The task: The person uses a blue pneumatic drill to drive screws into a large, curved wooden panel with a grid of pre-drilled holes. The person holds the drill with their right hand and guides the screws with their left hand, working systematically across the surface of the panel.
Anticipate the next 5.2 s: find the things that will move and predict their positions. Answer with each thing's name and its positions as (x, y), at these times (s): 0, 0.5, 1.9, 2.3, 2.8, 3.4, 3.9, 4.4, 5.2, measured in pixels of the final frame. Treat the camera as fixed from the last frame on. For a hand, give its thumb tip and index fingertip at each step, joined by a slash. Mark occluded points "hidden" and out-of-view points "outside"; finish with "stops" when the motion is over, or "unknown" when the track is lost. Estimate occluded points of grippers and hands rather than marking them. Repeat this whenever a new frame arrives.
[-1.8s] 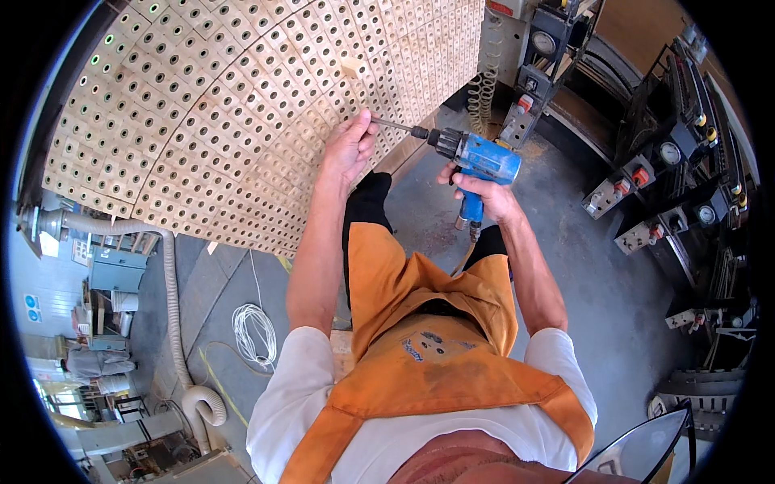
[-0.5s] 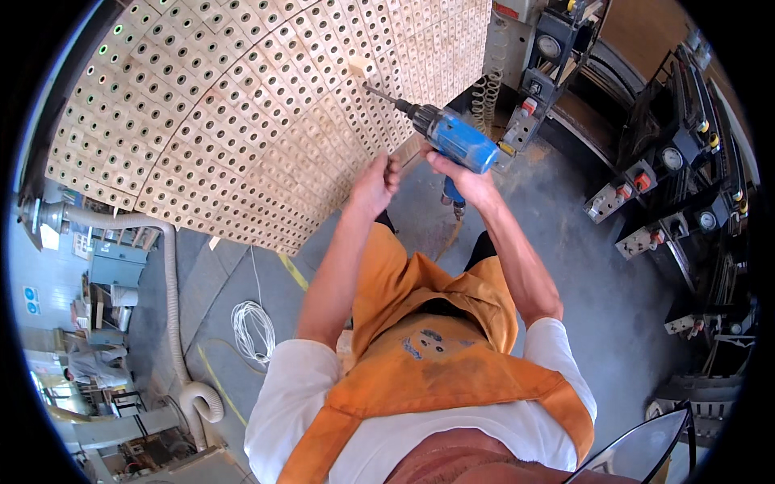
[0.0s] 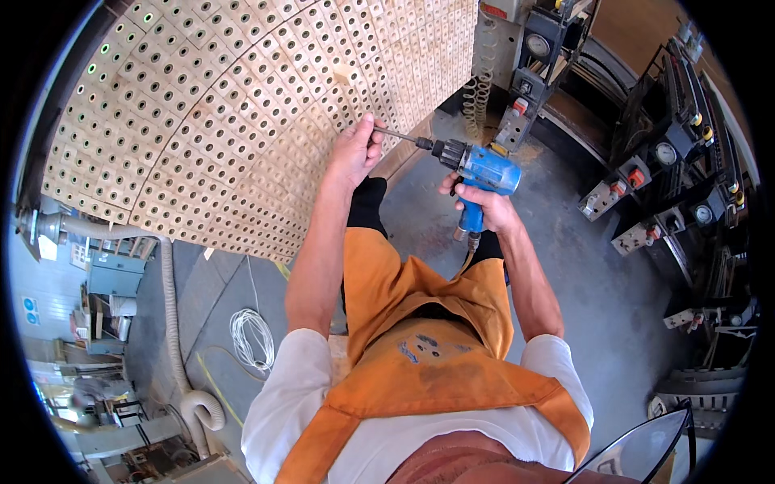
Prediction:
blue pneumatic drill: (480, 171) (452, 138) (467, 142) (458, 126) (482, 148) (489, 237) (481, 236) (480, 239) (466, 293)
handful of brass screw inserts: hidden hidden hidden hidden hidden hidden hidden (401, 362) (384, 310)
left hand: (369, 115)/(385, 127) (368, 94)/(380, 90) (375, 84)/(389, 83) (391, 118)/(400, 116) (415, 325)/(413, 331) (438, 329)/(443, 323) (428, 335)/(428, 331) (413, 346)/(423, 360) (396, 297)/(408, 302)
right hand: (457, 187)/(452, 177) (426, 149)/(426, 140) (443, 153)/(440, 144) (431, 138)/(429, 128) (458, 160)/(457, 149) (475, 237)/(475, 235) (466, 237)/(466, 235) (464, 243)/(464, 244) (450, 290)/(453, 289)

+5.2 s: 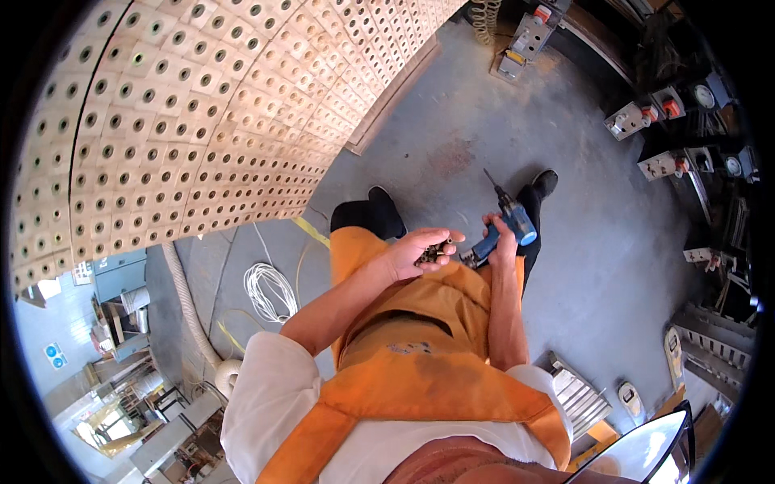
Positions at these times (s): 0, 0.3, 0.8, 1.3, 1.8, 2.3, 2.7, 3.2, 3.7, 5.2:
blue pneumatic drill: (511, 219) (498, 235) (450, 240) (415, 213) (410, 209) (412, 208) (438, 217) (422, 199) (417, 197) (421, 188)
handful of brass screw inserts: (432, 253) (403, 245) (353, 199) (341, 181) (341, 198) (347, 219) (342, 196) (346, 177) (348, 200) (350, 193)
left hand: (446, 235)/(459, 239) (414, 222)/(423, 225) (359, 176)/(368, 184) (337, 156)/(348, 149) (335, 176)/(347, 177) (343, 193)/(354, 190) (340, 167)/(351, 169) (338, 150)/(349, 143) (348, 182)/(360, 175) (351, 169)/(360, 165)
right hand: (494, 216)/(497, 214) (480, 240)/(482, 231) (426, 252)/(426, 237) (393, 221)/(392, 211) (388, 219)/(387, 210) (390, 218)/(388, 208) (416, 231)/(412, 218) (400, 211)/(399, 201) (395, 207)/(394, 199) (399, 199)/(396, 192)

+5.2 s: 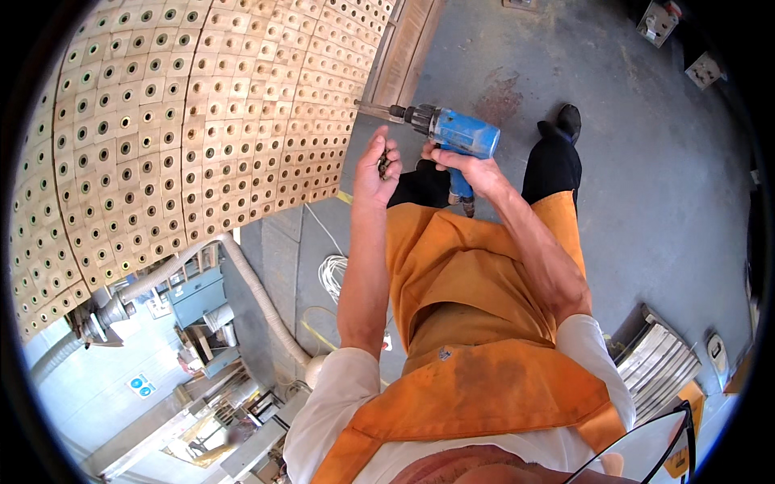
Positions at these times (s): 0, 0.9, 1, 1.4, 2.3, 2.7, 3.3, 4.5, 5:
blue pneumatic drill: (458, 134) (466, 126) (465, 125) (464, 124) (471, 118) (470, 110) (498, 127) (496, 175) (480, 100)
handful of brass screw inserts: (384, 161) (377, 123) (380, 124) (396, 154) (381, 109) (401, 134) (400, 142) (399, 146) (386, 97)
left hand: (377, 136)/(386, 130) (365, 96)/(378, 89) (372, 101)/(384, 95) (393, 131)/(400, 125) (361, 82)/(380, 81) (395, 112)/(405, 109) (390, 119)/(405, 123) (390, 115)/(404, 122) (375, 72)/(384, 64)
right hand: (436, 153)/(432, 146) (444, 141)/(440, 134) (442, 140)/(439, 133) (442, 141)/(436, 131) (449, 135)/(447, 125) (447, 125)/(442, 117) (472, 143)/(467, 130) (475, 190)/(471, 176) (456, 116)/(453, 108)

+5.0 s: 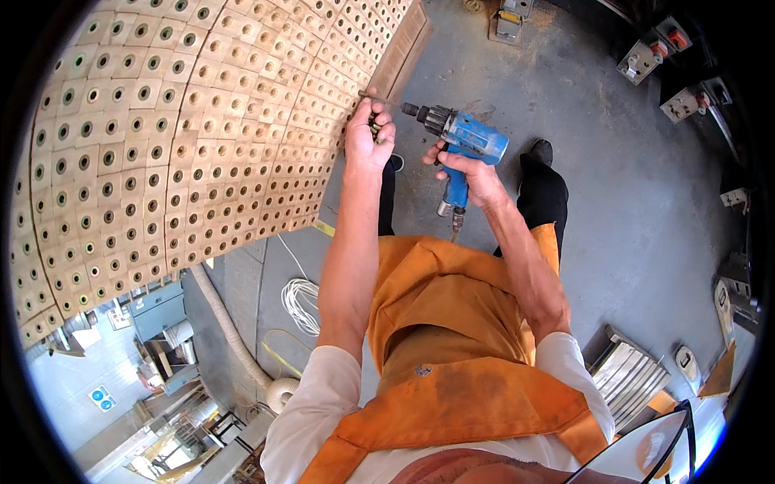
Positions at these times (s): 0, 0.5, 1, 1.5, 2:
blue pneumatic drill: (467, 138) (462, 134) (479, 140) (492, 145) (467, 132)
handful of brass screw inserts: (373, 126) (385, 156) (370, 147) (375, 136) (377, 117)
left hand: (366, 100)/(375, 92) (382, 133)/(391, 132) (365, 118)/(373, 113) (373, 105)/(383, 110) (365, 86)/(376, 80)
right hand: (442, 153)/(440, 144) (439, 150)/(435, 141) (453, 156)/(449, 143) (473, 164)/(466, 154) (444, 144)/(439, 138)

